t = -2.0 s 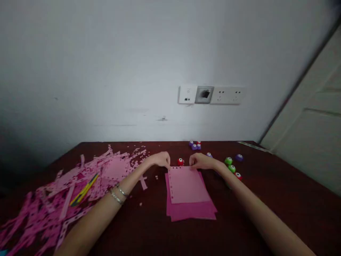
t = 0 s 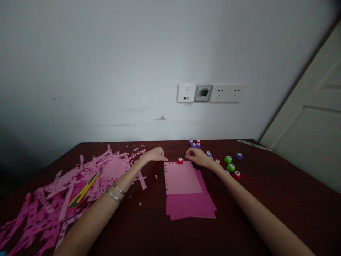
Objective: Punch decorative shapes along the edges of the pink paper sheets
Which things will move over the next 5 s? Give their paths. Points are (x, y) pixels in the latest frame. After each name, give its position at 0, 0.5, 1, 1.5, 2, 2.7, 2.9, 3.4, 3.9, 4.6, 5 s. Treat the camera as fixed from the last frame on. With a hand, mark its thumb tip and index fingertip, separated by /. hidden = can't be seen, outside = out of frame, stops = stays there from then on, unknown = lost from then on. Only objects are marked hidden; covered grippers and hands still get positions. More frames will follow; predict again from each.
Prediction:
left hand: (167, 161)/(162, 162) (183, 153)/(173, 159) (185, 158)/(177, 163) (186, 158)/(176, 162) (180, 157)/(175, 160) (193, 200)/(186, 180) (192, 199)/(186, 180) (192, 199)/(186, 181) (189, 178)/(184, 170) (186, 160)/(177, 166) (184, 161)/(176, 164)
right hand: (186, 156)/(187, 157) (177, 157)/(186, 164) (176, 160)/(185, 165) (175, 161)/(185, 165) (177, 157)/(187, 163) (181, 164)/(180, 160) (181, 164)/(180, 159) (183, 165)/(180, 161) (183, 156)/(187, 161) (179, 162)/(186, 166) (177, 162)/(186, 165)

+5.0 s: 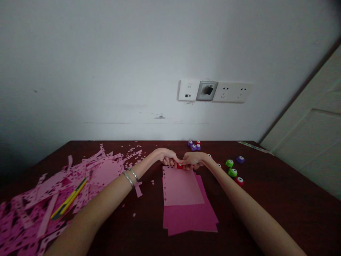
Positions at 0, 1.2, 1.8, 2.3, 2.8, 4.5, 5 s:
red craft punch: (180, 166) (179, 165) (178, 165) (180, 162) (186, 157) (250, 180) (250, 180)
left hand: (184, 165)/(175, 168) (182, 189)/(185, 177) (182, 189)/(185, 177) (182, 189)/(185, 177) (182, 190)/(185, 178) (182, 166)/(182, 158) (189, 151)/(189, 150)
right hand: (176, 166)/(186, 170) (176, 163)/(186, 168) (179, 166)/(180, 161) (182, 165)/(180, 163) (186, 158)/(185, 157) unknown

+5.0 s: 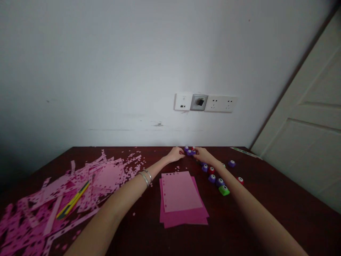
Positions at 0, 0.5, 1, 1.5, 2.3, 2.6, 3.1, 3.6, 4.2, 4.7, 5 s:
purple craft punch: (190, 153) (190, 152) (190, 152) (183, 154) (177, 168) stops
left hand: (185, 156)/(185, 156) (189, 155)/(189, 155) (189, 156)/(188, 155) (182, 158)/(181, 156) (175, 170)/(175, 168) (176, 170)/(175, 167) (164, 180)/(162, 175) (163, 176)/(162, 176) (161, 175)/(158, 175) stops
right hand: (195, 155)/(192, 153) (193, 156)/(189, 154) (193, 156)/(190, 154) (187, 158)/(184, 155) (182, 169)/(178, 167) (183, 170)/(179, 166) (187, 175)/(186, 171) (187, 173)/(187, 173) (187, 171)/(186, 174) stops

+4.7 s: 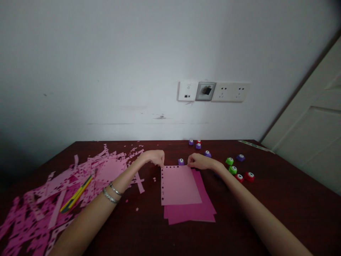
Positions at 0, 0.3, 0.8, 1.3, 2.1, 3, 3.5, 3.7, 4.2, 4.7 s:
purple craft punch: (181, 162) (181, 162) (181, 162) (181, 162) (181, 162) (181, 163) (180, 161) (180, 162) (183, 160) (201, 166)
left hand: (164, 168)/(161, 169) (163, 167)/(160, 167) (163, 166)/(160, 166) (163, 165)/(160, 166) (181, 153)/(173, 160) (186, 160)/(176, 164) (189, 186)/(184, 178) (197, 201)/(188, 178) (196, 202)/(189, 181) (195, 202)/(190, 183)
right hand: (190, 165)/(190, 168) (190, 163)/(190, 167) (188, 161)/(188, 164) (188, 161)/(188, 164) (178, 159)/(188, 167) (178, 161)/(187, 167) (181, 160)/(184, 161) (182, 165)/(179, 159) (184, 163)/(183, 158) (201, 168)/(201, 165)

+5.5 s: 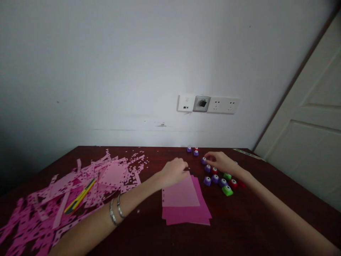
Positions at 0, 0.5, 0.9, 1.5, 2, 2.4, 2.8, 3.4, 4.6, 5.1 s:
purple craft punch: (189, 149) (189, 149) (190, 149) (188, 149) (180, 163) (181, 167) stops
left hand: (187, 172)/(188, 170) (186, 152)/(185, 151) (188, 152)/(188, 150) (188, 152)/(186, 151) (179, 166)/(178, 165) (179, 170)/(178, 168) (175, 169)/(173, 165) (166, 177)/(164, 174) (161, 176)/(157, 175) (160, 174)/(157, 173)
right hand: (205, 161)/(204, 160) (195, 150)/(193, 146) (193, 151)/(191, 148) (191, 151)/(189, 148) (183, 165)/(182, 162) (183, 169)/(182, 166) (186, 167)/(185, 166) (189, 175)/(188, 172) (189, 171)/(188, 175) (188, 170)/(187, 174)

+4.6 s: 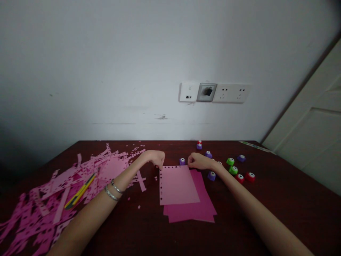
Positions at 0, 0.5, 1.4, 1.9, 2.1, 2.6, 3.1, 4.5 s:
left hand: (162, 171)/(158, 170) (161, 168)/(157, 168) (163, 165)/(157, 166) (163, 164)/(157, 166) (164, 164)/(157, 166) (179, 149)/(170, 156) (188, 161)/(178, 164) (188, 158)/(177, 164)
right hand: (191, 165)/(190, 169) (191, 165)/(190, 169) (190, 163)/(190, 167) (190, 162)/(189, 165) (189, 161)/(189, 165) (182, 155)/(192, 163) (179, 161)/(188, 167) unknown

